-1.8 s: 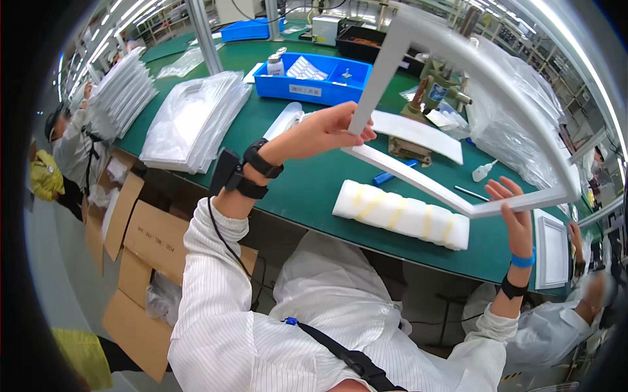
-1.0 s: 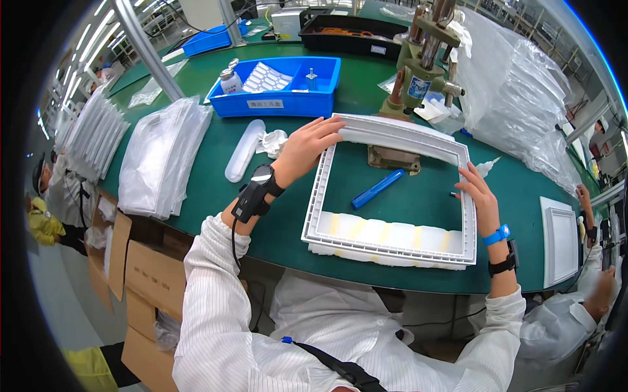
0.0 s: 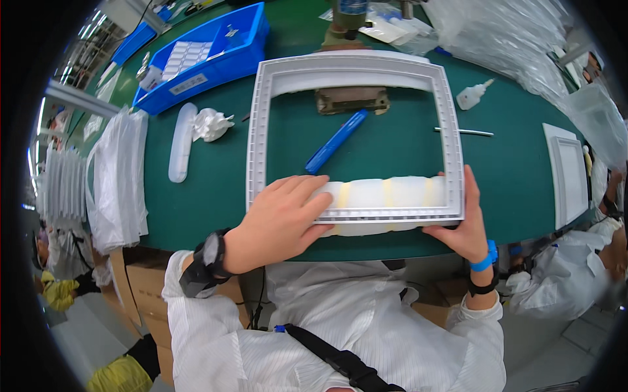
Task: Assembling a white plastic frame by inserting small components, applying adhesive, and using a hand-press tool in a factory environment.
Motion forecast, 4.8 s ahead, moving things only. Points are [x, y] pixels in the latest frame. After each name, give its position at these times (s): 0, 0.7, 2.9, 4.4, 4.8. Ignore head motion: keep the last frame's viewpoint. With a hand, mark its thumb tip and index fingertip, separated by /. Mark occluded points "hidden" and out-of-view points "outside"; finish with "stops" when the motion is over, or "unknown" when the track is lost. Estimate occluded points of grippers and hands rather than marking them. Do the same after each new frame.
blue pen-shaped tester: [337, 141] [337, 141] [465, 33] [369, 116] [369, 116]
thin silver rod of stacked magnets: [464, 131] [489, 133] [335, 112] [361, 156] [365, 144]
left hand: [324, 229]/[327, 202] [323, 214]/[329, 178] [340, 128]/[367, 115] [335, 161]/[344, 158] [335, 153]/[352, 141]
right hand: [425, 231]/[461, 164] [499, 146]/[499, 140] [405, 64]/outside [372, 164]/[363, 150] [379, 156]/[372, 145]

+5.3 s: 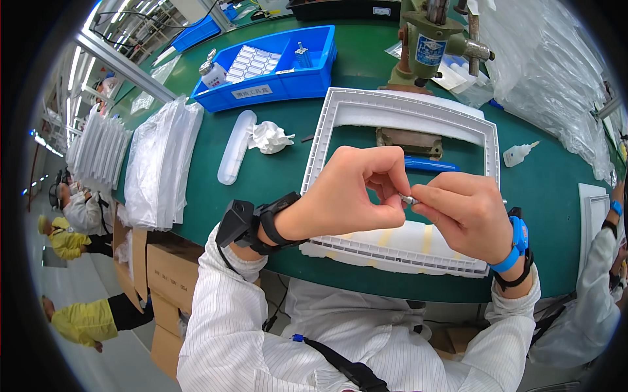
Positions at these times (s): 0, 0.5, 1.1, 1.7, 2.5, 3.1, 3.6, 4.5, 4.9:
thin silver rod of stacked magnets: [411, 200] [412, 201] [414, 217] [493, 167] [524, 144] [480, 136] [454, 184] [467, 200] [448, 201]
left hand: [389, 205]/[396, 194] [393, 208]/[398, 198] [386, 204]/[392, 198] [397, 80]/[396, 85] [414, 100]/[411, 98] [405, 111]/[418, 100] [415, 183]/[434, 169] [308, 135]/[313, 126] [310, 160]/[314, 157]
right hand: [420, 209]/[417, 194] [414, 210]/[422, 200] [420, 229]/[427, 219] [493, 176]/[490, 171] [527, 156]/[515, 143] [490, 145]/[480, 140] [442, 184]/[442, 176] [458, 207]/[459, 196] [441, 208]/[440, 194]

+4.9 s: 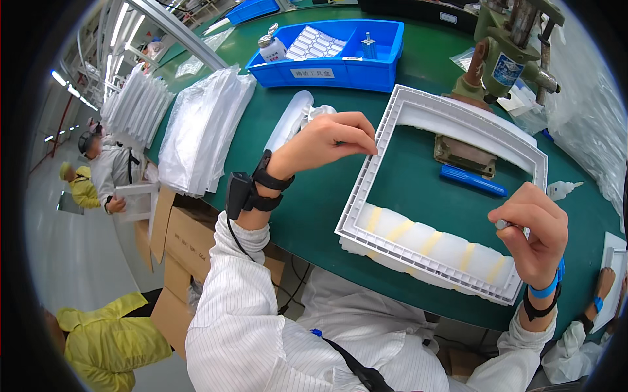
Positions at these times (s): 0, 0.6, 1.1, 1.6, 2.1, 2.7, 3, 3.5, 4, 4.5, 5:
thin silver rod of stacked magnets: [502, 224] [504, 224] [500, 222] [499, 218] [498, 222] [504, 222] [502, 211] [483, 221] [469, 217] [469, 217] [545, 229]
left hand: [367, 153]/[373, 151] [363, 153]/[372, 151] [364, 149]/[372, 147] [360, 150]/[372, 152] [362, 155]/[375, 153] [368, 150]/[372, 143] [367, 142]/[372, 130] [450, 214]/[471, 204] [449, 213]/[477, 197] [447, 202]/[467, 193] [437, 266]/[444, 264]
right hand: [495, 230]/[496, 216] [497, 229]/[497, 215] [493, 228]/[493, 214] [492, 224]/[493, 210] [491, 230]/[492, 214] [494, 231]/[495, 212] [492, 215]/[492, 204] [477, 225]/[480, 214] [469, 226]/[473, 218] [468, 225]/[475, 215] [538, 219]/[539, 213]

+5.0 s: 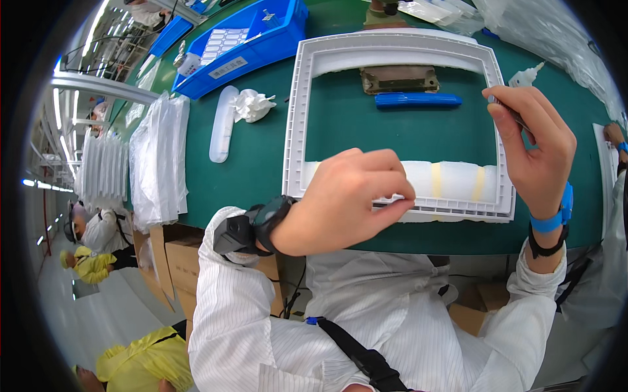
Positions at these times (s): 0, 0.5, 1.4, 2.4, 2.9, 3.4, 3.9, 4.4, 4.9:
thin silver rod of stacked magnets: [510, 114] [519, 116] [478, 150] [456, 151] [515, 129] [543, 115] [538, 118] [521, 125] [535, 159]
left hand: [401, 200]/[406, 196] [394, 214]/[404, 209] [401, 194]/[422, 169] [432, 150]/[461, 131] [447, 104]/[457, 104] [498, 114]/[511, 117] [492, 115]/[502, 117] [484, 123]/[500, 123] [487, 125]/[502, 122]
right hand: [496, 106]/[493, 97] [507, 108]/[504, 96] [471, 146]/[473, 136] [458, 160]/[466, 145] [510, 129]/[514, 114] [529, 109]/[523, 103] [524, 111]/[518, 106] [511, 115]/[506, 116] [517, 111]/[507, 116]

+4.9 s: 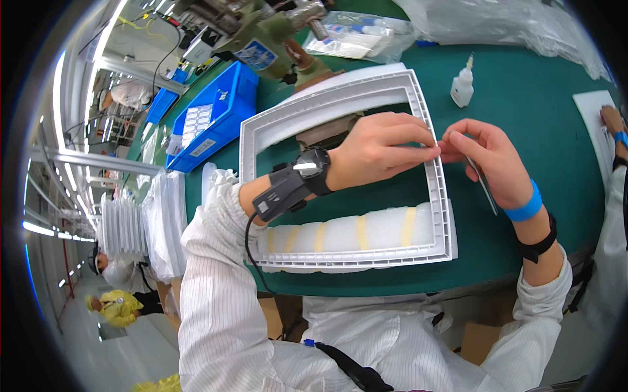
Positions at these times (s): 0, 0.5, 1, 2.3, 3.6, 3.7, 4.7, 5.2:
white rectangular plastic frame: [342, 174] [342, 174] [342, 174] [355, 164] [346, 171] [347, 171] [348, 178] [348, 179]
blue pen-shaped tester: [359, 152] [367, 147] [318, 181] [329, 140] [334, 200] [344, 207] [330, 179] [382, 165]
thin silver rod of stacked magnets: [482, 182] [461, 147] hidden [477, 210] stops
left hand: [424, 159]/[436, 153] [350, 166]/[341, 155] [339, 205]/[331, 188] [256, 181]/[269, 161] [248, 182]/[266, 161] [249, 182]/[266, 160] [246, 185]/[264, 164] [246, 186]/[262, 164]
right hand: [454, 133]/[446, 141] [460, 142]/[467, 137] [338, 152]/[338, 144] [328, 111]/[329, 122] [350, 201]/[351, 193] [362, 205]/[362, 197] [338, 158]/[343, 147] [404, 155]/[396, 159]

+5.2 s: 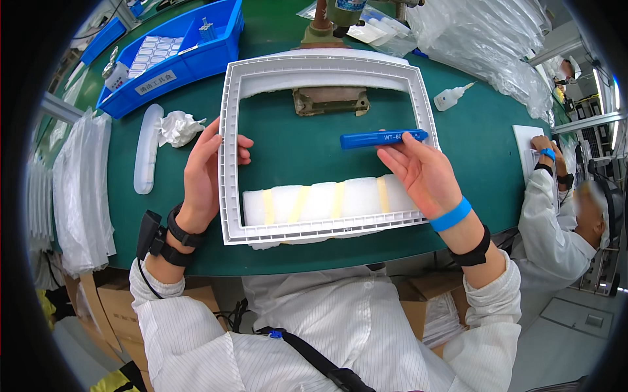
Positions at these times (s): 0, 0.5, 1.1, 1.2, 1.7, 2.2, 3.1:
blue pen-shaped tester: [384, 138] [385, 135] [387, 131] [387, 131] [386, 127] [346, 120] [350, 143]
left hand: [217, 135]/[231, 114] [219, 136]/[235, 116] [220, 135]/[235, 115] [220, 135]/[236, 116] [218, 134]/[233, 113] [233, 130]/[244, 111] [210, 121]/[217, 109]

